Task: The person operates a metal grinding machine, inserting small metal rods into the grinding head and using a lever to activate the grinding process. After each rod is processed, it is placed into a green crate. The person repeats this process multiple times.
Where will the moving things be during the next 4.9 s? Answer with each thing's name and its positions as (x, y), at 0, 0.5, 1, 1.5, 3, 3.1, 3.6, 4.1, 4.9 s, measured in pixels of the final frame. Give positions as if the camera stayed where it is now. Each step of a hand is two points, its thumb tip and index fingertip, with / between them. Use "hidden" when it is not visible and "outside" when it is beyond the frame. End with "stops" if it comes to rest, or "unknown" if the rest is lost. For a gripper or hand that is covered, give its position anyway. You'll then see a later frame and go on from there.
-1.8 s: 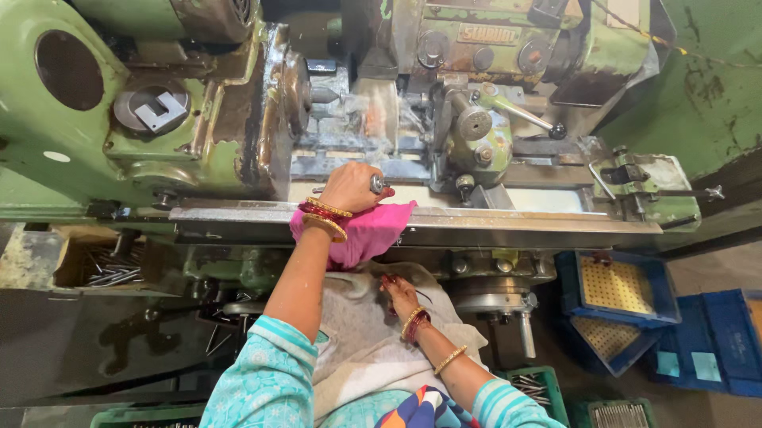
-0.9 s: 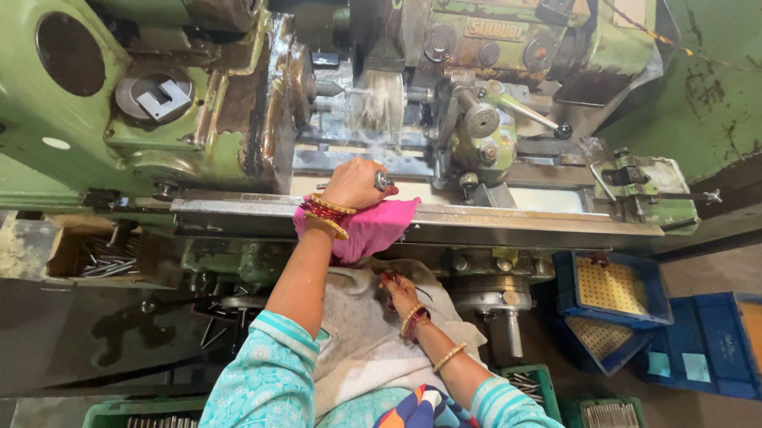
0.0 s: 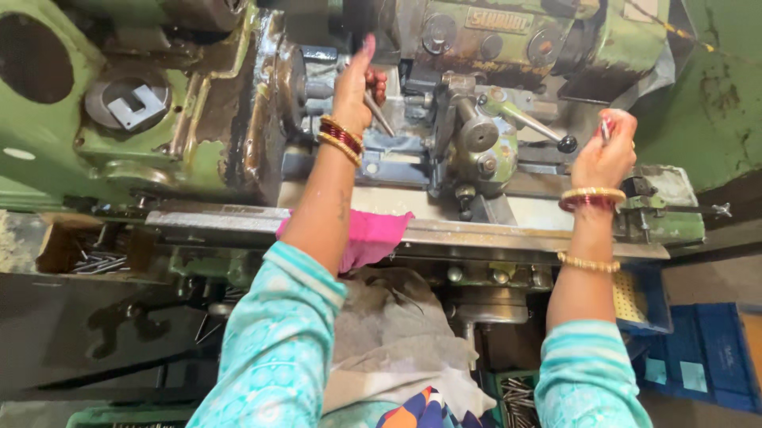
steel lever with black knob: (536, 126) (546, 111) (540, 118) (540, 113) (544, 121) (541, 124) (550, 126) (555, 130) (556, 134)
small metal rod: (389, 94) (389, 94) (389, 94) (389, 94) (400, 96) (402, 100) (392, 109) (400, 120) (402, 123)
small metal rod: (375, 111) (392, 114) (391, 112) (390, 106) (402, 113) (403, 115) (395, 111) (394, 104) (400, 106)
round metal rod clamp: (344, 64) (369, 84) (369, 85) (367, 77) (382, 82) (384, 84) (369, 91) (370, 91) (371, 101)
left hand: (368, 44)/(366, 73) (379, 86)/(382, 92) (374, 81)/(377, 85) (372, 77)/(376, 80) (390, 81)/(394, 87) (392, 81)/(395, 87) (379, 86)/(386, 98) (375, 87)/(384, 96) (374, 90)/(380, 93)
right hand: (601, 137)/(599, 120) (577, 138)/(579, 121) (572, 141)/(571, 127) (568, 140)/(567, 126) (575, 147)/(576, 137) (575, 141)/(578, 138) (580, 150)/(585, 147) (588, 152)/(590, 152) (585, 158)/(588, 154)

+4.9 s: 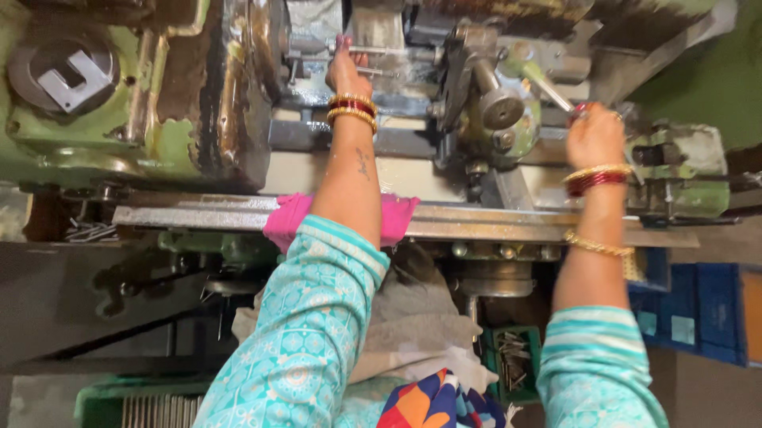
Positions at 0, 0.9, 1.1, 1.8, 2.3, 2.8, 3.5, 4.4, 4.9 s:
steel lever with black knob: (550, 89) (578, 114) stops
small metal rod: (375, 71) hidden hidden (161, 361) (209, 366) (210, 364) (229, 375) hidden hidden
round metal rod clamp: hidden hidden hidden (164, 347) (224, 347) (278, 350) (322, 250) stops
small metal clamp key: hidden hidden hidden hidden (234, 335) (272, 358) (308, 279) (305, 281) (305, 273)
left hand: (340, 32)/(347, 36) (407, 91)/(392, 82) (412, 90)/(408, 86) (185, 344)/(161, 346) (220, 354)/(202, 350) (258, 362)/(244, 366) (237, 376)/(229, 365) outside (178, 425)/(185, 426)
right hand: (583, 110)/(587, 105) outside/(758, 247) (639, 275)/(634, 272) (397, 328)/(384, 317) (242, 327)/(243, 333) (264, 354)/(270, 360) (308, 277)/(315, 277) (304, 281)/(314, 277) (308, 273)/(316, 272)

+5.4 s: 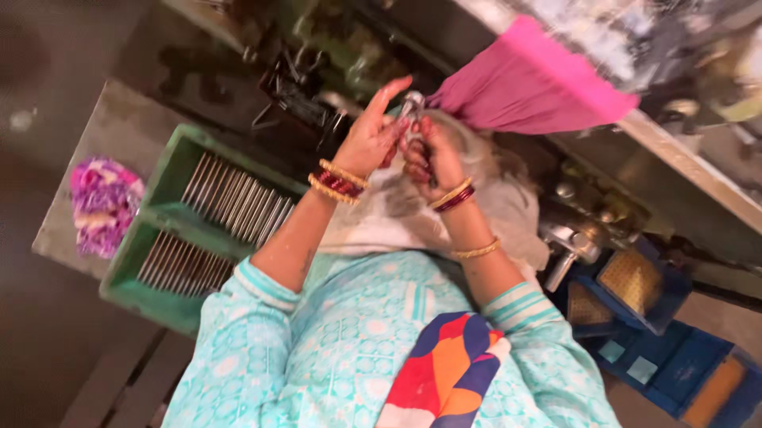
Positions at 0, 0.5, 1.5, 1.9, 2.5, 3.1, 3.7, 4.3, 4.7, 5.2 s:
small metal rod: (399, 121) (414, 136) (467, 6) outside outside outside outside outside stops
round metal rod clamp: (412, 103) (420, 127) (495, 36) outside outside outside outside outside outside outside
small metal clamp key: (418, 140) (434, 130) (444, 147) hidden hidden hidden hidden hidden hidden hidden
left hand: (408, 121)/(407, 83) (424, 132)/(423, 109) (499, 25)/(486, 27) outside outside outside outside outside outside outside
right hand: (430, 119)/(416, 132) (451, 126)/(438, 135) (470, 124)/(451, 131) (434, 117)/(430, 120) (433, 115)/(429, 120) (436, 114)/(431, 120) (435, 115)/(431, 118) (428, 117)/(424, 118) (425, 112)/(421, 114) (432, 106)/(427, 111)

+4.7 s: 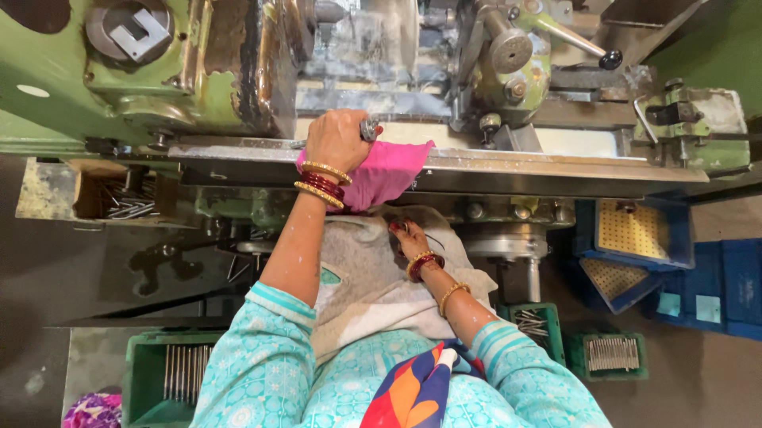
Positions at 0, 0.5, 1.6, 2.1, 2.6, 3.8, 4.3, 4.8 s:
steel lever with black knob: (575, 40) (575, 40) (526, 42) (526, 23) (530, 19) (537, 23) (537, 27) (542, 29)
small metal rod: (336, 136) (334, 135) (365, 47) (376, 38) (382, 29) (384, 22) (385, 26) (386, 30)
round metal rod clamp: (370, 130) (368, 127) (345, 27) (341, 4) outside outside outside outside
left hand: (378, 126)/(364, 124) (377, 123)/(358, 124) (356, 17)/(359, 34) outside/(362, 5) outside/(366, 2) outside outside outside/(375, 10)
right hand: (394, 227)/(393, 229) (395, 221)/(394, 226) (562, 80)/(562, 60) (566, 60)/(562, 42) (567, 64)/(567, 41) (570, 66)/(569, 42) (569, 58)/(570, 44) (577, 59)/(571, 50)

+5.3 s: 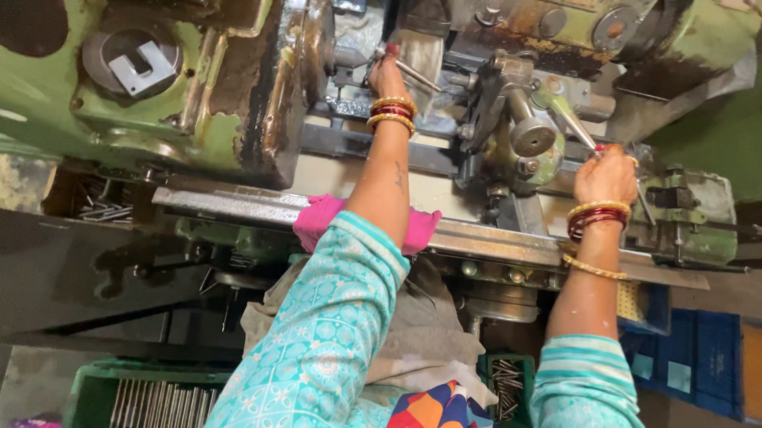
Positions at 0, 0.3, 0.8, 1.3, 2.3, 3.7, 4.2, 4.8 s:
steel lever with black knob: (574, 124) (585, 114) (581, 117) (585, 122) (518, 188) stops
small metal rod: (412, 73) (414, 97) (408, 91) (413, 92) hidden outside outside (192, 396)
small metal rod: (405, 68) (414, 81) (413, 75) (411, 75) (415, 69) hidden hidden hidden
round metal rod clamp: (381, 53) (385, 62) (375, 65) (374, 70) (376, 70) hidden hidden hidden
round metal rod clamp: hidden hidden hidden hidden hidden outside outside (216, 373)
small metal clamp key: hidden hidden hidden hidden hidden (296, 334) (302, 315) (342, 290)
left hand: (391, 45)/(393, 56) (395, 54)/(396, 69) (382, 56)/(390, 66) (379, 58)/(388, 63) (404, 75)/(407, 79) (286, 349)/(268, 339) (282, 331)/(261, 319) (233, 369)/(223, 356)
right hand: (597, 160)/(608, 156) (623, 138)/(627, 134) (621, 133)/(616, 138) (601, 160)/(609, 147) outside (301, 329)/(301, 333) (301, 314)/(307, 319) (340, 289)/(346, 289)

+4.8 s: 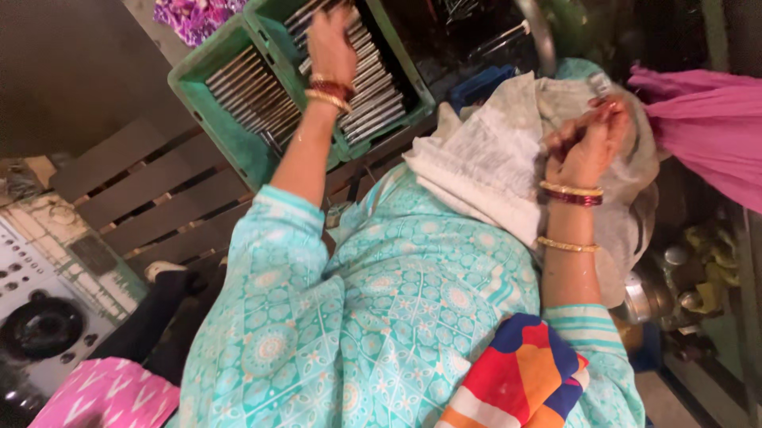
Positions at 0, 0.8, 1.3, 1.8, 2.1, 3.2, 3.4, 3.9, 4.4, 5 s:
small metal rod: hidden hidden (273, 140) (300, 25) (553, 86) (622, 109) (594, 144) outside outside outside
round metal rod clamp: (599, 84) (600, 92) (594, 84) (601, 80) (616, 81) (590, 151) (527, 190) outside outside outside
small metal clamp key: (604, 105) (605, 111) (599, 102) (604, 100) (590, 142) hidden hidden (539, 148) hidden hidden
left hand: (341, 32)/(348, 6) (255, 91)/(256, 89) (292, 141)/(293, 144) (304, 9)/(315, 10) (559, 82)/(571, 70) (641, 188)/(632, 168) (581, 221)/(587, 209) outside outside outside
right hand: (610, 103)/(602, 107) (606, 112)/(604, 116) (606, 105)/(602, 110) (610, 100)/(603, 108) (624, 108)/(599, 113) (580, 152)/(541, 158) (525, 169)/(489, 188) (546, 140)/(536, 136) (545, 133)/(536, 131) (551, 137)/(543, 135)

